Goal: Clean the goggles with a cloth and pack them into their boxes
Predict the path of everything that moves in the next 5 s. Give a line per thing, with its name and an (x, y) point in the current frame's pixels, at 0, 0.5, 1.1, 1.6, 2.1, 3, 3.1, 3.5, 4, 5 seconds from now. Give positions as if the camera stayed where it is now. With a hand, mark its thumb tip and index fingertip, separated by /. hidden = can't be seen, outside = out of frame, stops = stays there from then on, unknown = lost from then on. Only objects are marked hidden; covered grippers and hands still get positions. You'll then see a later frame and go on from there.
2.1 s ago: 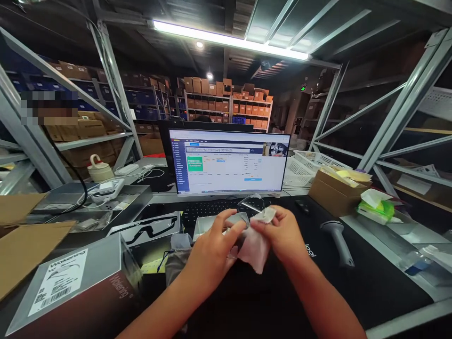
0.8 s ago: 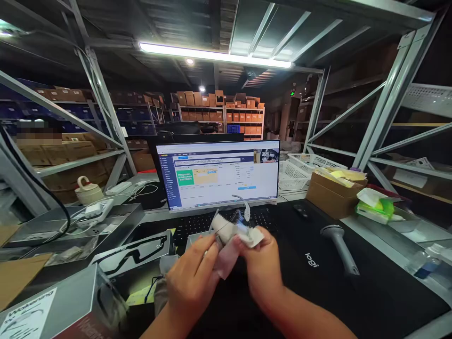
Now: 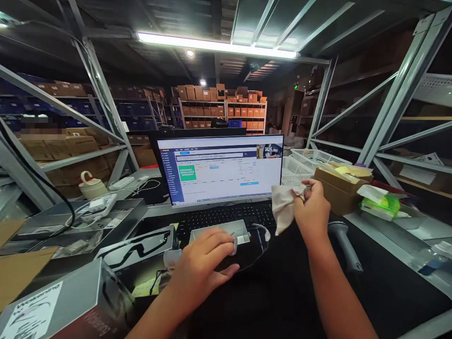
clear goggles: (247, 250) (240, 256) (244, 264) (243, 266) (245, 265) (234, 244) (229, 240) (217, 236) (219, 237) (237, 235)
off-white cloth with zigzag edges: (285, 203) (255, 256) (259, 277) (259, 282) (269, 269) (274, 201) (268, 202) (240, 228) (242, 229) (246, 231)
left hand: (235, 259)/(234, 254) (238, 260)/(240, 257) (240, 269)/(242, 273) (239, 270)/(239, 274) (238, 270)/(239, 267) (219, 251)/(216, 247) (214, 244)/(210, 244) (210, 244)/(200, 238) (212, 244)/(204, 246) (226, 250)/(226, 247)
right hand: (291, 192)/(298, 185) (269, 240)/(247, 234) (250, 272)/(254, 258) (256, 271)/(269, 262) (260, 271)/(275, 256) (280, 191)/(287, 191) (276, 194)/(280, 191) (252, 219)/(256, 213) unknown

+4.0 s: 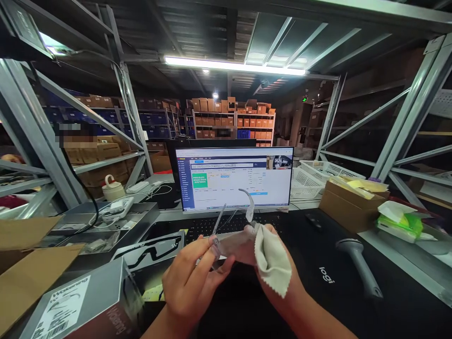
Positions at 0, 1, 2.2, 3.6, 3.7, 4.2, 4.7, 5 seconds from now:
clear goggles: (233, 244) (250, 243) (251, 243) (245, 244) (250, 242) (243, 281) (244, 278) (203, 241)
off-white cloth with zigzag edges: (255, 238) (259, 240) (260, 243) (248, 242) (258, 233) (240, 284) (266, 267) (276, 218)
left hand: (226, 251)/(220, 251) (239, 258)/(239, 255) (240, 259)/(241, 254) (241, 271)/(239, 235) (241, 282)/(243, 237) (236, 274)/(250, 249) (226, 257)/(225, 250) (203, 236)/(197, 231)

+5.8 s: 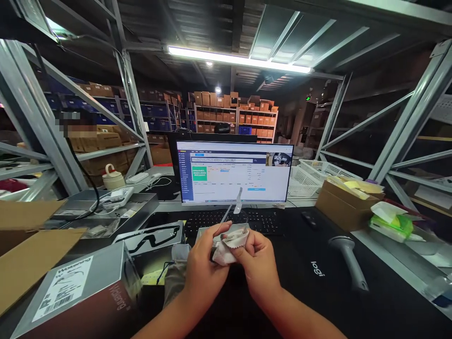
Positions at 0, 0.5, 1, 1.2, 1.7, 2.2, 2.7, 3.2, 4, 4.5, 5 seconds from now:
clear goggles: (227, 237) (241, 236) (243, 243) (247, 247) (246, 267) (244, 262) (240, 253) (236, 262) (231, 260) (241, 225) (237, 236)
off-white cloth with zigzag edges: (231, 243) (251, 235) (255, 230) (271, 214) (277, 208) (260, 216) (247, 254) (244, 259) (237, 256) (247, 222) (237, 241)
left hand: (226, 248)/(228, 227) (230, 248)/(240, 232) (231, 251)/(242, 231) (228, 252)/(242, 232) (223, 260)/(244, 242) (225, 255)/(238, 240) (240, 261)/(241, 254) (235, 260)/(237, 248) (228, 251)/(232, 242) (228, 251)/(224, 222) (225, 254)/(233, 237)
right hand: (231, 244)/(254, 258) (253, 228)/(270, 238) (257, 221)/(257, 220) (273, 205)/(274, 211) (282, 208)/(280, 202) (262, 220)/(270, 229) (247, 267)/(252, 276) (249, 269)/(270, 267) (237, 263)/(259, 265) (250, 226)/(269, 234) (235, 253)/(255, 259)

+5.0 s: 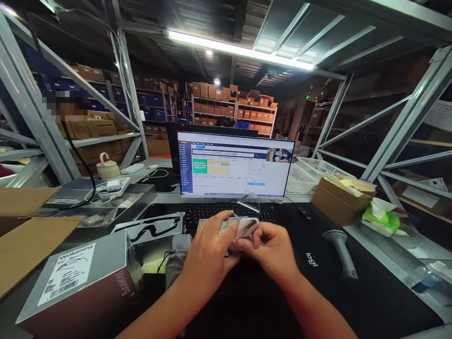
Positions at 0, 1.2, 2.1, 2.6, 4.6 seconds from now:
clear goggles: (241, 226) (229, 214) (240, 231) (240, 231) (239, 223)
off-white cloth with zigzag edges: (242, 231) (312, 203) (251, 218) (250, 222) (236, 219)
left hand: (228, 243)/(237, 227) (220, 207)/(228, 207) (236, 223)/(239, 220) (236, 228)/(242, 222) (236, 222)/(232, 214)
right hand: (239, 241)/(258, 247) (320, 213)/(315, 209) (251, 224)/(241, 228) (249, 227)/(238, 230) (244, 222)/(242, 228)

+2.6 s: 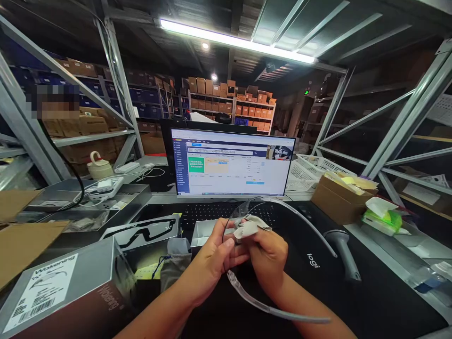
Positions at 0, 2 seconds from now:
clear goggles: (239, 237) (237, 227)
off-white cloth with zigzag edges: (249, 228) (234, 223)
left hand: (234, 235)/(240, 227) (234, 226)/(230, 217)

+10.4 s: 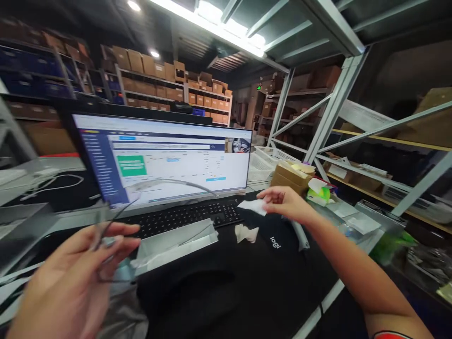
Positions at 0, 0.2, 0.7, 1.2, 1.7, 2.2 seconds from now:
clear goggles: hidden (108, 230) (108, 232) (101, 226) (121, 235) (121, 233)
small white wipe: (254, 206) (213, 254) (202, 253) (226, 216) (243, 214) (249, 234)
right hand: (263, 209)/(257, 198) (228, 249)/(221, 242) (213, 252)/(200, 256) (215, 214)/(220, 196) (239, 214)/(240, 212) (233, 224)/(239, 223)

